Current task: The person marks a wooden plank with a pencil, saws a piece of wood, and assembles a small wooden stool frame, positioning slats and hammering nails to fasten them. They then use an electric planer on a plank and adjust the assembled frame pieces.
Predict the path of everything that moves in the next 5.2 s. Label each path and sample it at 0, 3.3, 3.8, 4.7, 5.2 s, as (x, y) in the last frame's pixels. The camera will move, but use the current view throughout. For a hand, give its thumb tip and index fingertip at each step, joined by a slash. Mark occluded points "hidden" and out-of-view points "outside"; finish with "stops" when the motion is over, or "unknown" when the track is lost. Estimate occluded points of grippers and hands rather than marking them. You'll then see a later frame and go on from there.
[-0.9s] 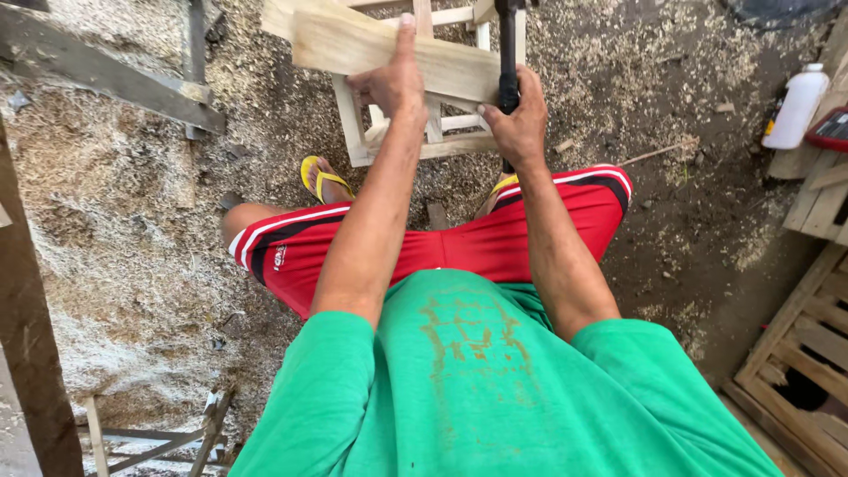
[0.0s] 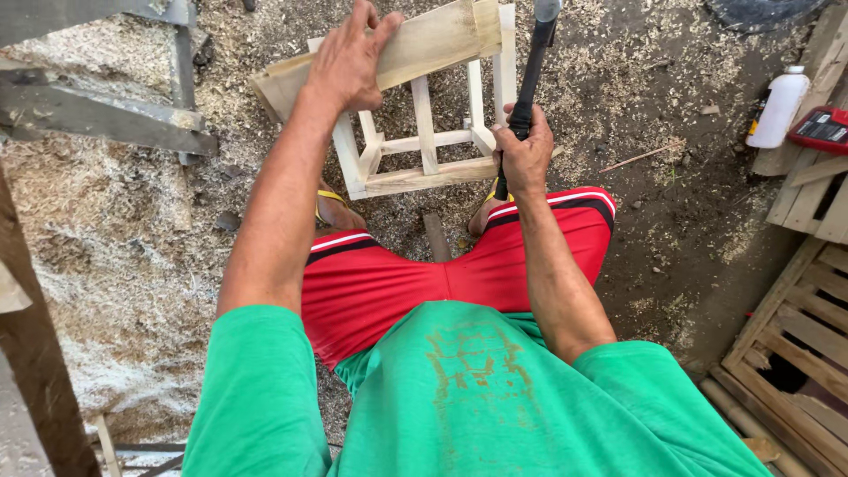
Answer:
black-handled claw hammer: (527, 87) (460, 145) (549, 152) (538, 172) (542, 160)
stack of light wooden slats: (378, 57) (358, 69) stops
single light wooden slat: hidden (409, 121) (409, 121) (413, 160) (418, 164)
left hand: (358, 93)/(395, 15) outside (440, 129)/(450, 113) (463, 175)/(458, 126) (463, 139)/(475, 127)
right hand: (496, 126)/(506, 111) (432, 180)/(445, 182) (521, 175)/(535, 182) (513, 186)/(525, 195) (522, 166)/(528, 175)

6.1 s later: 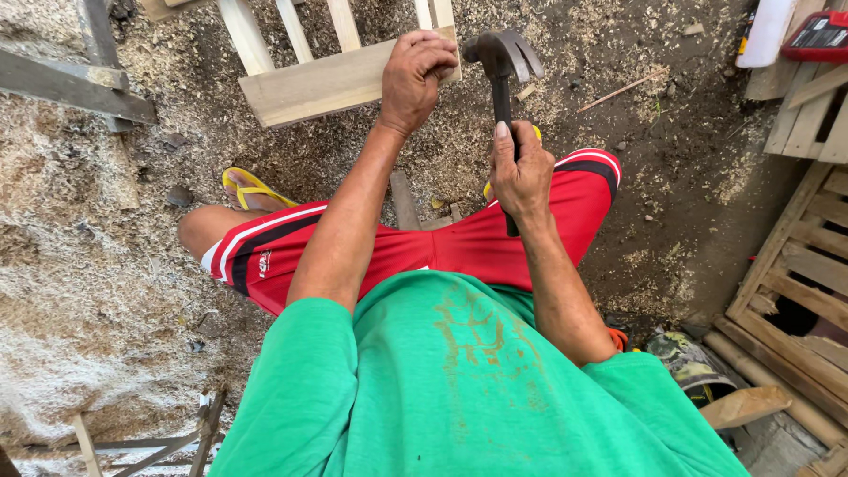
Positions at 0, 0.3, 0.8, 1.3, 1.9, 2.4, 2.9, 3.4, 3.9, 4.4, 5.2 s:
black-handled claw hammer: (501, 109) (503, 110) (505, 112) (499, 108) (501, 106) (481, 76) (485, 75) (483, 75) (496, 66) (494, 117) (540, 156)
left hand: (451, 63)/(455, 62) (452, 62)/(454, 59) (455, 61)/(455, 65) (450, 63)/(453, 66) (444, 92)/(438, 19) (439, 95)/(440, 26) (448, 94)/(440, 28) (450, 96)/(441, 27) (454, 93)/(443, 25) (459, 98)/(448, 32) (456, 104)/(447, 33)
right hand: (501, 125)/(496, 140) (501, 136)/(499, 145) (495, 144)/(502, 147) (489, 138)/(497, 141) (489, 122)/(498, 131) (460, 110)/(476, 82) (459, 110)/(471, 83) (461, 107)/(474, 82) (483, 81)/(488, 85) (490, 133)/(499, 141) (516, 166)/(510, 178)

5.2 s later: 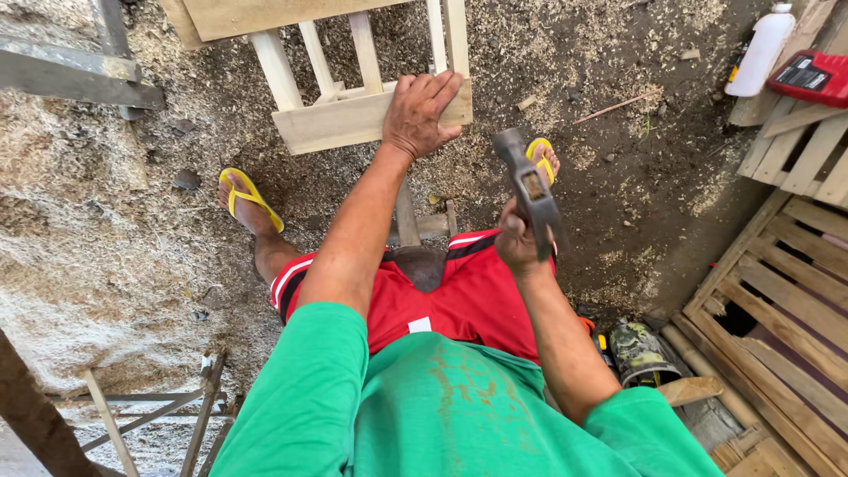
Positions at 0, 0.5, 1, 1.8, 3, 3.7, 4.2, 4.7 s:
black-handled claw hammer: (529, 201) (506, 184) (487, 160) (490, 159) outside (218, 58) (492, 136) (554, 157)
left hand: (460, 133)/(457, 73) (468, 133)/(461, 74) (467, 126)/(460, 73) (457, 126)/(462, 74) outside unknown
right hand: (508, 210)/(501, 214) (494, 194)/(502, 178) (489, 179)/(497, 181) (492, 180)/(506, 184) outside (207, 103)/(246, 130) (475, 151)/(489, 173) (540, 169)/(542, 166)

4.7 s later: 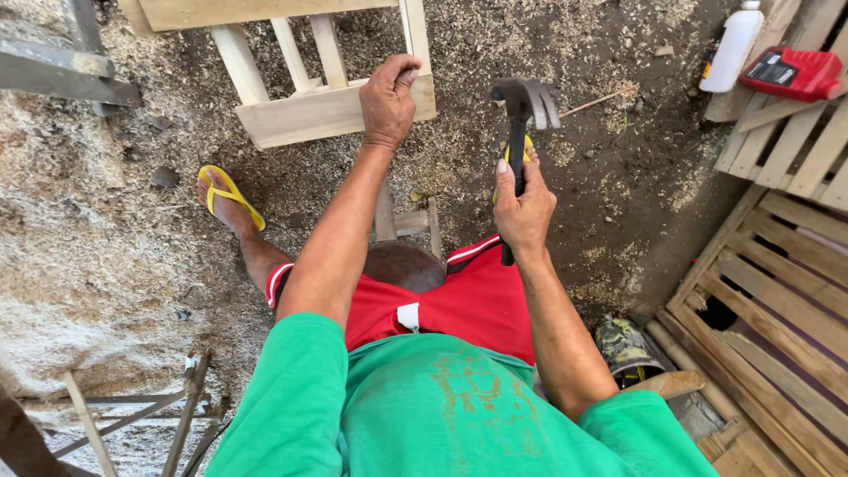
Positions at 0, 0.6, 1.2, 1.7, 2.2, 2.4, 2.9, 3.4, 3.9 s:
black-handled claw hammer: (517, 151) (494, 133) (465, 129) (470, 130) (499, 141) (482, 138) (489, 134) (484, 135) (498, 145)
left hand: (415, 69)/(414, 64) (426, 73)/(432, 77) (426, 77)/(434, 73) (424, 73)/(432, 74) (436, 80)/(419, 76) (435, 83)/(419, 78) (450, 99)/(410, 65) (403, 102)/(411, 62) (401, 105)/(412, 64)
right hand: (504, 163)/(506, 161) (485, 151)/(493, 162) (459, 142)/(472, 154) (465, 149)/(475, 156) (490, 162)/(495, 146) (474, 158)/(482, 144) (486, 160)/(491, 148) (475, 158)/(478, 154) (485, 158)/(483, 152)

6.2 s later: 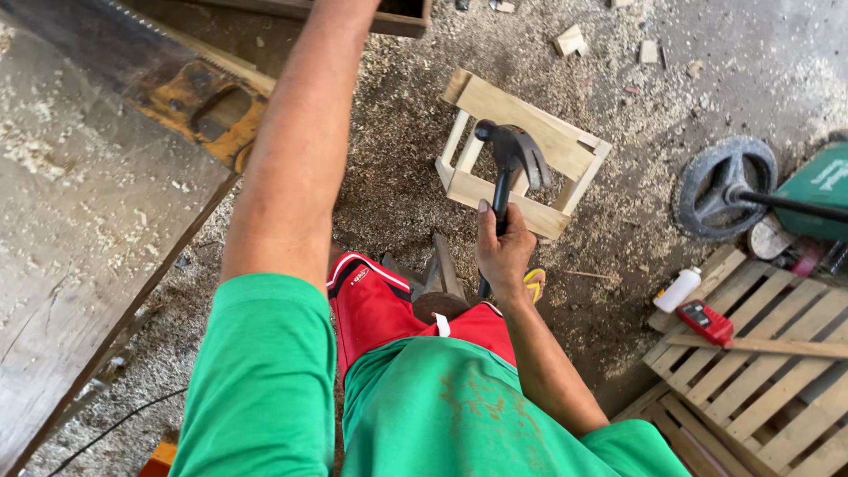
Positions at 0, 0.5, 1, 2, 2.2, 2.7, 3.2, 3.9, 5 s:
black-handled claw hammer: (502, 192) (517, 192) (530, 238) (532, 263) (530, 263) (523, 261) (524, 264) (520, 270) (526, 279)
small wooden stool frame: (522, 159) (522, 159) (522, 159) (503, 191) (504, 189) (509, 187) (506, 183) (506, 183) (513, 184)
right hand: (485, 204)/(487, 220) (498, 205)/(498, 220) (516, 245)/(515, 256) (521, 272)/(524, 283) (519, 272)/(522, 275) (512, 268)/(517, 269) (514, 272)/(515, 279) (512, 276)/(512, 282) (513, 276)/(517, 269)

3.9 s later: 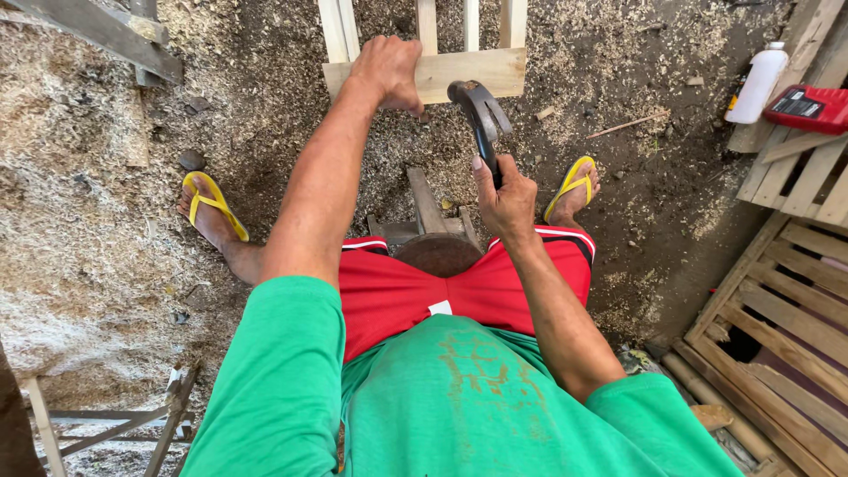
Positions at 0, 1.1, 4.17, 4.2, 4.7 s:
black-handled claw hammer: (486, 146) (499, 154) (351, 61) (356, 63) (413, 103)
single light wooden slat: (425, 78) (429, 78) (398, 61) stops
small wooden stool frame: (424, 37) (429, 31) outside stops
right hand: (477, 161)/(486, 169) (478, 159)/(481, 147) (333, 78)/(364, 111) (339, 80)/(370, 115) (395, 111)/(415, 142)

